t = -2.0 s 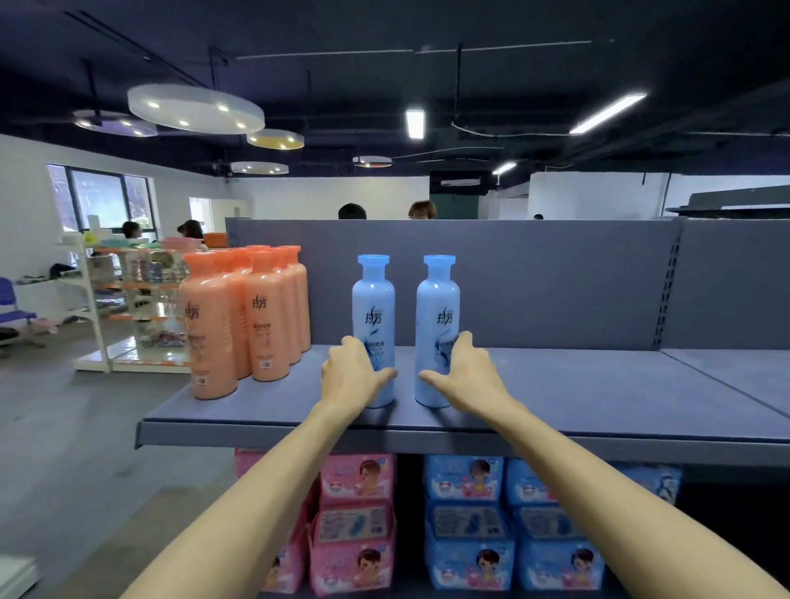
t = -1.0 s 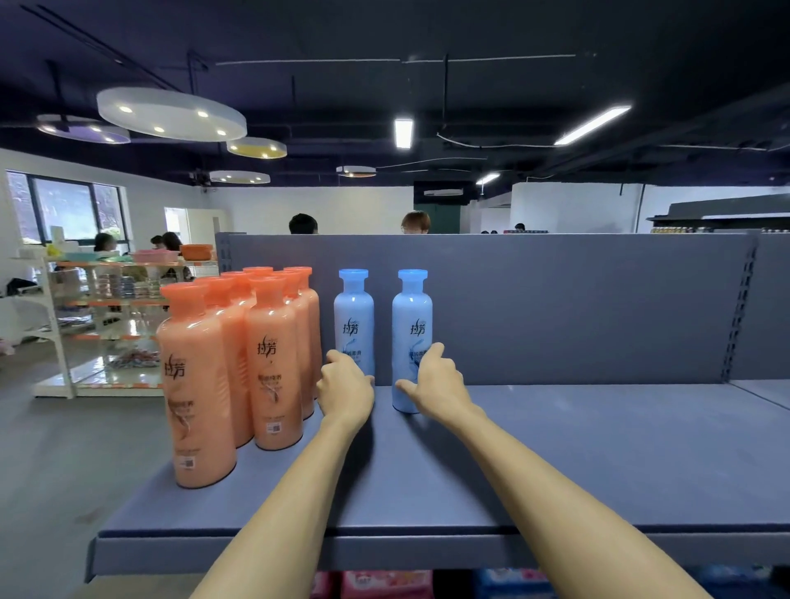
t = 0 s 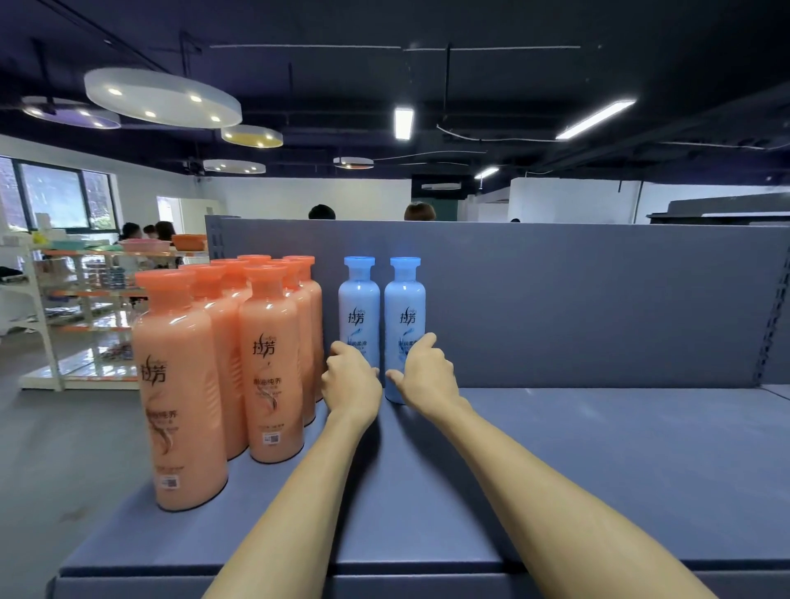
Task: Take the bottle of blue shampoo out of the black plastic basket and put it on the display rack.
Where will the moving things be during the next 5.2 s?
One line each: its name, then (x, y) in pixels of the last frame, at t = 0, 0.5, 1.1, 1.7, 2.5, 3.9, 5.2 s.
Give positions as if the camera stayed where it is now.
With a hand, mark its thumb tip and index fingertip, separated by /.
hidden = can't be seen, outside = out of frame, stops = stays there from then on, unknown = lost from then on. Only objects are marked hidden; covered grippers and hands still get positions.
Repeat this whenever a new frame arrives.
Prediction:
blue shampoo bottle: (404, 329) (399, 328) (396, 329) (392, 317) stops
left hand: (373, 369)/(345, 359) (362, 369)/(333, 355) (368, 382)/(336, 369) (380, 406)/(368, 390) outside outside outside
right hand: (389, 371)/(418, 356) (386, 371)/(415, 356) (381, 375)/(411, 358) (421, 391)/(454, 365) outside outside outside

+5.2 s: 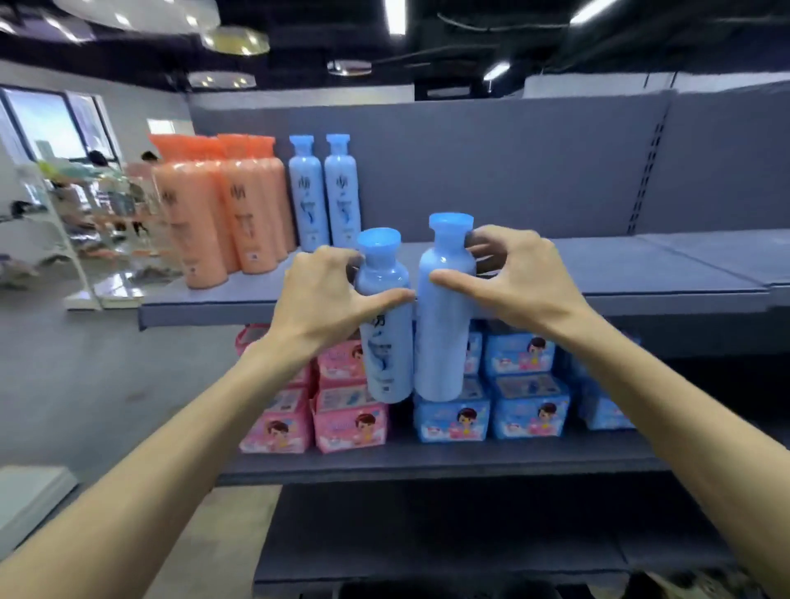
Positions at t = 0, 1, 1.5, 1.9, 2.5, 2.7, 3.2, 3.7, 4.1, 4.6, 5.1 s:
blue shampoo bottle: (385, 317) (354, 189) (351, 198) (301, 192) (293, 188) (295, 189) (294, 189) (292, 175) stops
blue shampoo bottle: (444, 309) (414, 177) (395, 190) (353, 187) (328, 184) stops
left hand: (414, 291)/(370, 285) (382, 168)/(336, 173) (377, 244)/(338, 244) (328, 231)/(296, 227) (312, 224)/(288, 220) (311, 223)/(289, 218) (307, 233)/(290, 224) (293, 242)/(289, 224) (374, 397)/(379, 361) outside/(430, 591) outside
right hand: (435, 276)/(448, 250) (391, 170)/(436, 145) (389, 238)/(416, 217) (346, 229)/(380, 216) (323, 220)/(356, 206) (322, 219)/(356, 206) (318, 219)/(349, 204) (328, 237)/(356, 215) (405, 389)/(424, 362) outside outside

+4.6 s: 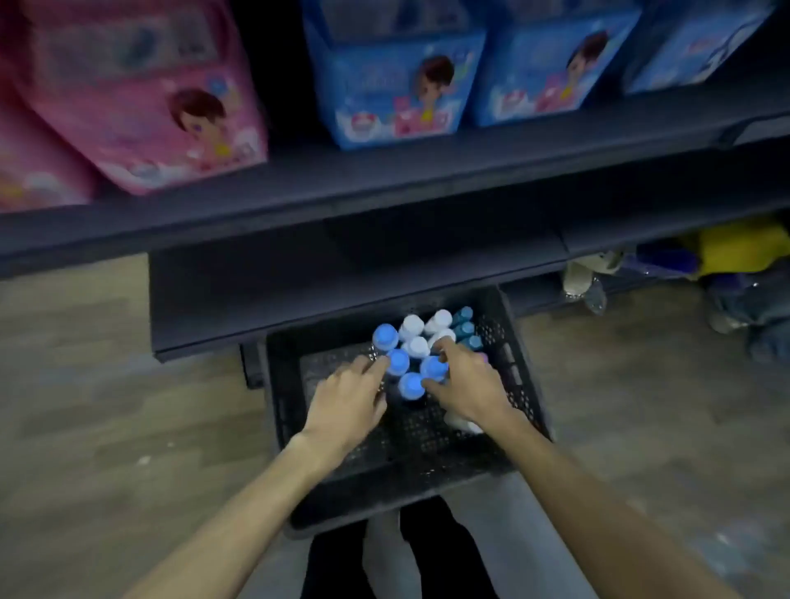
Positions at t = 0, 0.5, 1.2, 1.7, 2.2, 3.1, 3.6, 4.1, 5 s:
blue shampoo bottle: (411, 387) (418, 391) (415, 391) (411, 315) hidden hidden hidden hidden hidden
blue shampoo bottle: (433, 369) (432, 373) (440, 374) (472, 315) hidden hidden hidden hidden hidden
left hand: (382, 396)/(384, 356) (424, 405)/(412, 371) (424, 398)/(413, 384) (427, 320)/(398, 300) unknown
right hand: (422, 382)/(434, 351) (438, 387)/(434, 357) (433, 383)/(444, 366) (459, 331)/(472, 276) unknown

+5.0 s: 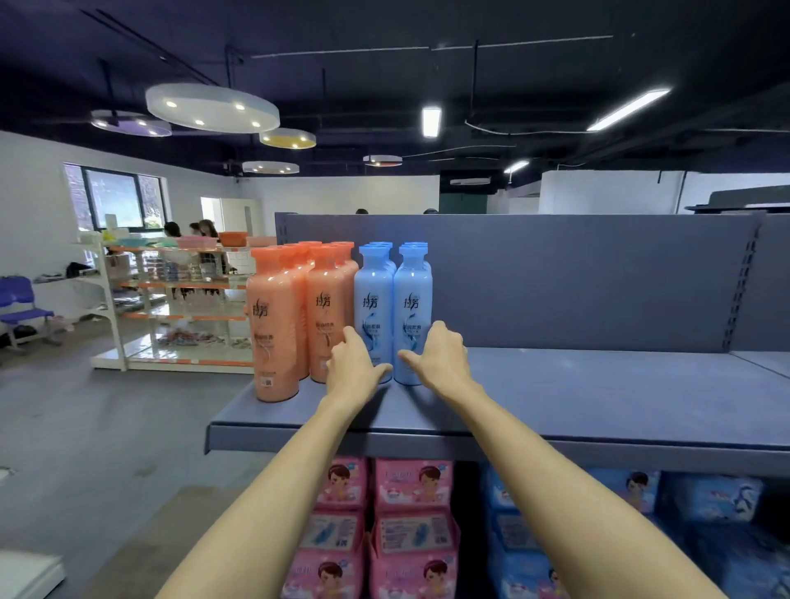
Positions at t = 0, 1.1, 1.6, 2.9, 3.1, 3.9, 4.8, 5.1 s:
blue shampoo bottle: (412, 315) hidden hidden hidden hidden (471, 317) stops
blue shampoo bottle: outside outside outside outside outside (511, 448) (426, 338) (425, 339)
blue shampoo bottle: outside outside outside outside outside (619, 451) (504, 338) (505, 338)
left hand: (390, 363)/(359, 348) outside outside outside outside (540, 415)/(513, 391) (437, 299)/(412, 302) (451, 375)/(396, 349)
right hand: (400, 355)/(430, 345) outside outside outside outside (620, 415)/(614, 370) (499, 301)/(504, 290) (492, 347)/(517, 318)

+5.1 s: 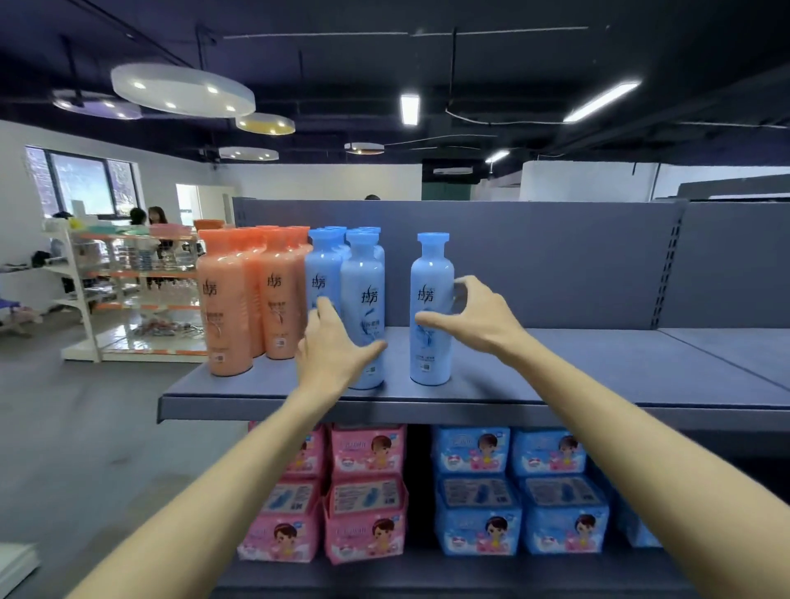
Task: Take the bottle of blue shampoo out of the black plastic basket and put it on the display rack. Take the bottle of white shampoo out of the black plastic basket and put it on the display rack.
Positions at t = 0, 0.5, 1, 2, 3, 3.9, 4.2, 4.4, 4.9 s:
blue shampoo bottle: (363, 311) (327, 310) (310, 305) stops
blue shampoo bottle: (431, 309) (399, 310) (357, 305) stops
left hand: (385, 342)/(336, 320) (344, 348)/(313, 342) (323, 343)/(298, 334) (321, 355)/(295, 325) outside outside outside outside outside
right hand: (418, 316)/(447, 292) (388, 336)/(415, 318) (345, 331)/(373, 316) (338, 349)/(373, 321) outside outside outside outside outside

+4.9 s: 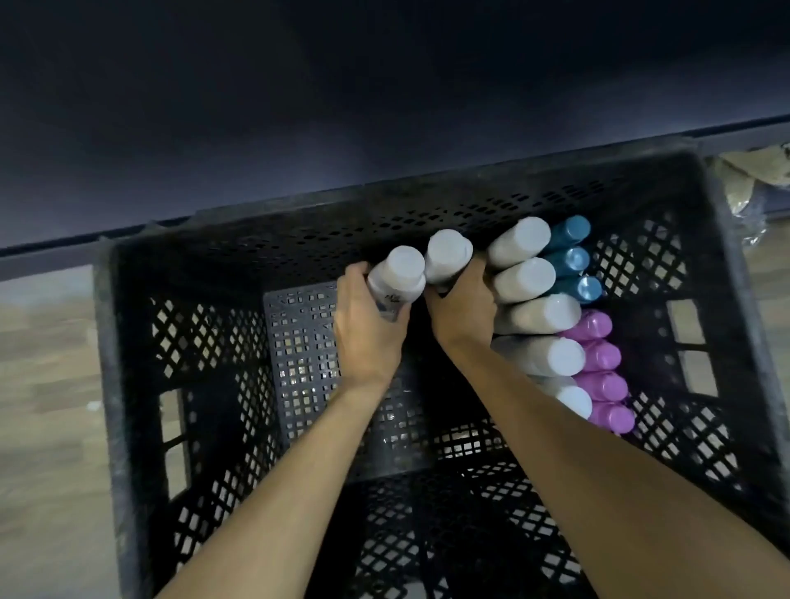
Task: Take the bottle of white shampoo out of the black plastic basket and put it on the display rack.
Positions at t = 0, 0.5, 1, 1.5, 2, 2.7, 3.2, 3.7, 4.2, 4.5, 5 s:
white shampoo bottle: (395, 284) (388, 278) (328, 294) hidden hidden hidden hidden hidden hidden hidden hidden
left hand: (414, 301)/(376, 271) (399, 303)/(372, 282) (377, 337)/(314, 314) unknown
right hand: (426, 281)/(461, 257) (416, 276)/(448, 270) (398, 310)/(460, 283) unknown

